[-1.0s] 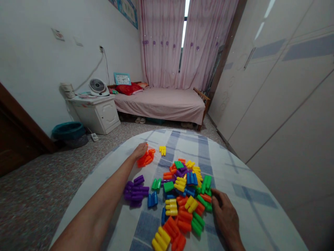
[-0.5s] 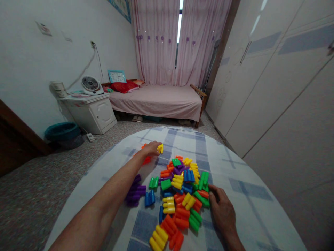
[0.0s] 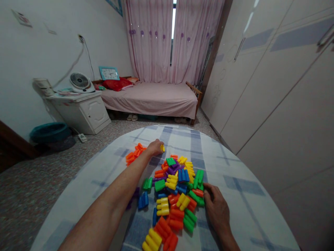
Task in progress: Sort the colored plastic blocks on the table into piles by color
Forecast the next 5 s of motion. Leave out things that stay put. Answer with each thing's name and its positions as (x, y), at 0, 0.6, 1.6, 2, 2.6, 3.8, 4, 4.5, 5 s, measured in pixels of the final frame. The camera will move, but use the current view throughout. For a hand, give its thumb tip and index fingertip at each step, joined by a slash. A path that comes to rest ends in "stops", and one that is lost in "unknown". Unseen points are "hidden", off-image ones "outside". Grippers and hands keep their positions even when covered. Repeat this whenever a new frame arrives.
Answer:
yellow plastic block: (163, 148) (174, 148) stops
orange plastic block: (174, 157) (174, 157) (175, 155) (141, 145) (144, 154) (125, 150) (129, 153) stops
left hand: (162, 152)/(163, 145) (166, 151)/(168, 149) (177, 157)/(176, 153) (144, 144)/(143, 145) (147, 155)/(148, 151) (125, 148)/(126, 148) (127, 151)/(128, 153) (145, 207)/(149, 193) (147, 202)/(150, 191)

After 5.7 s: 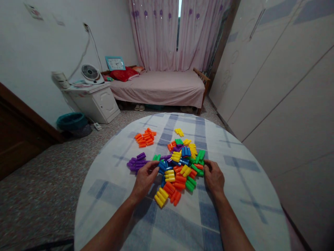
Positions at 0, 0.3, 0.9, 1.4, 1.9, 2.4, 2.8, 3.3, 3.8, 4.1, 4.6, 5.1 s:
blue plastic block: (163, 166) (176, 161) (175, 159) stops
green plastic block: (201, 155) (201, 155) (201, 155) (201, 155) (201, 155) (201, 155) (205, 156) (208, 155) (226, 157) stops
green plastic block: hidden hidden hidden hidden hidden hidden (203, 165) (206, 166) (208, 167) (209, 166) (223, 157) (220, 156)
left hand: (159, 168)/(160, 162) (173, 161)/(176, 157) (162, 156)/(164, 153) (165, 156)/(167, 151) (167, 156)/(169, 151) (166, 154)/(169, 153) stops
right hand: (206, 166)/(204, 161) (207, 166)/(204, 161) (207, 166)/(204, 161) (208, 166)/(205, 162) (208, 158)/(205, 154) (199, 160)/(198, 150) (210, 154)/(209, 150) (210, 156)/(208, 149) (225, 155)/(223, 150) (210, 168)/(205, 159) (222, 159)/(219, 154) (215, 152)/(213, 146)

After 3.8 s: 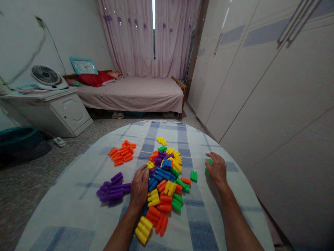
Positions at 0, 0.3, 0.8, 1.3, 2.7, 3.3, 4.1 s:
green plastic block: (194, 176) (194, 174) (206, 163) (203, 162) stops
green plastic block: (162, 149) (162, 149) (162, 149) (162, 149) (192, 140) (205, 157) (204, 155)
right hand: (207, 161)/(205, 155) (195, 177)/(189, 168) (205, 165)/(202, 160) (198, 159)/(196, 153) (195, 143)/(192, 139) (202, 160)/(204, 153) (178, 158)/(177, 152)

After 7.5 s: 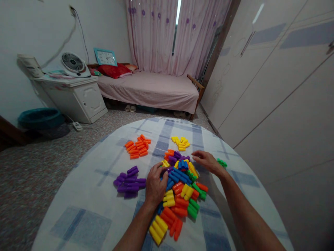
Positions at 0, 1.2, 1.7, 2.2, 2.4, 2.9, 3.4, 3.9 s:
yellow plastic block: (193, 169) (193, 153) (187, 149) stops
left hand: (165, 172)/(168, 169) (166, 171)/(168, 169) (166, 171)/(168, 168) (166, 171)/(167, 168) (165, 171)/(167, 169) (167, 170)/(167, 169) (167, 174)/(170, 169) (181, 182)/(182, 167)
right hand: (194, 157)/(191, 156) (194, 155)/(193, 149) (195, 157)/(193, 151) (196, 168)/(193, 163) (196, 167)/(193, 163) (193, 170)/(190, 166) (203, 175)/(197, 172) (203, 177)/(196, 174)

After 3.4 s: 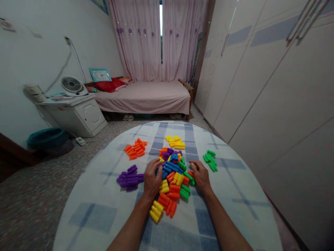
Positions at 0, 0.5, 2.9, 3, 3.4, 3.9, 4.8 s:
bunch of orange blocks: (136, 149) (136, 149) (146, 144) stops
bunch of purple blocks: (129, 178) (129, 178) (129, 178) (129, 178) (129, 178) (135, 176) (132, 164)
blue plastic block: (168, 168) (172, 169) (116, 210) stops
left hand: (161, 167)/(163, 162) (174, 172)/(174, 160) (143, 151)/(135, 144) unknown

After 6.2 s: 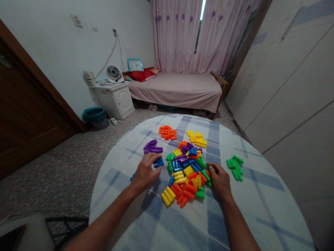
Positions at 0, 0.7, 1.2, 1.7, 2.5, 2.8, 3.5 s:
blue plastic block: (158, 163) (146, 168) (138, 171) stops
blue plastic block: hidden hidden (177, 168) (178, 169) (136, 164) stops
left hand: (159, 167)/(162, 158) (157, 166)/(159, 160) (178, 170)/(180, 167) (178, 171)/(181, 168) (134, 161)/(135, 160) (145, 161)/(145, 156) (165, 155)/(167, 152)
right hand: (210, 167)/(206, 165) (211, 167)/(206, 166) (210, 167)/(206, 165) (211, 166)/(206, 166) (208, 166)/(206, 166) (212, 164)/(208, 163) (252, 173)/(253, 171)

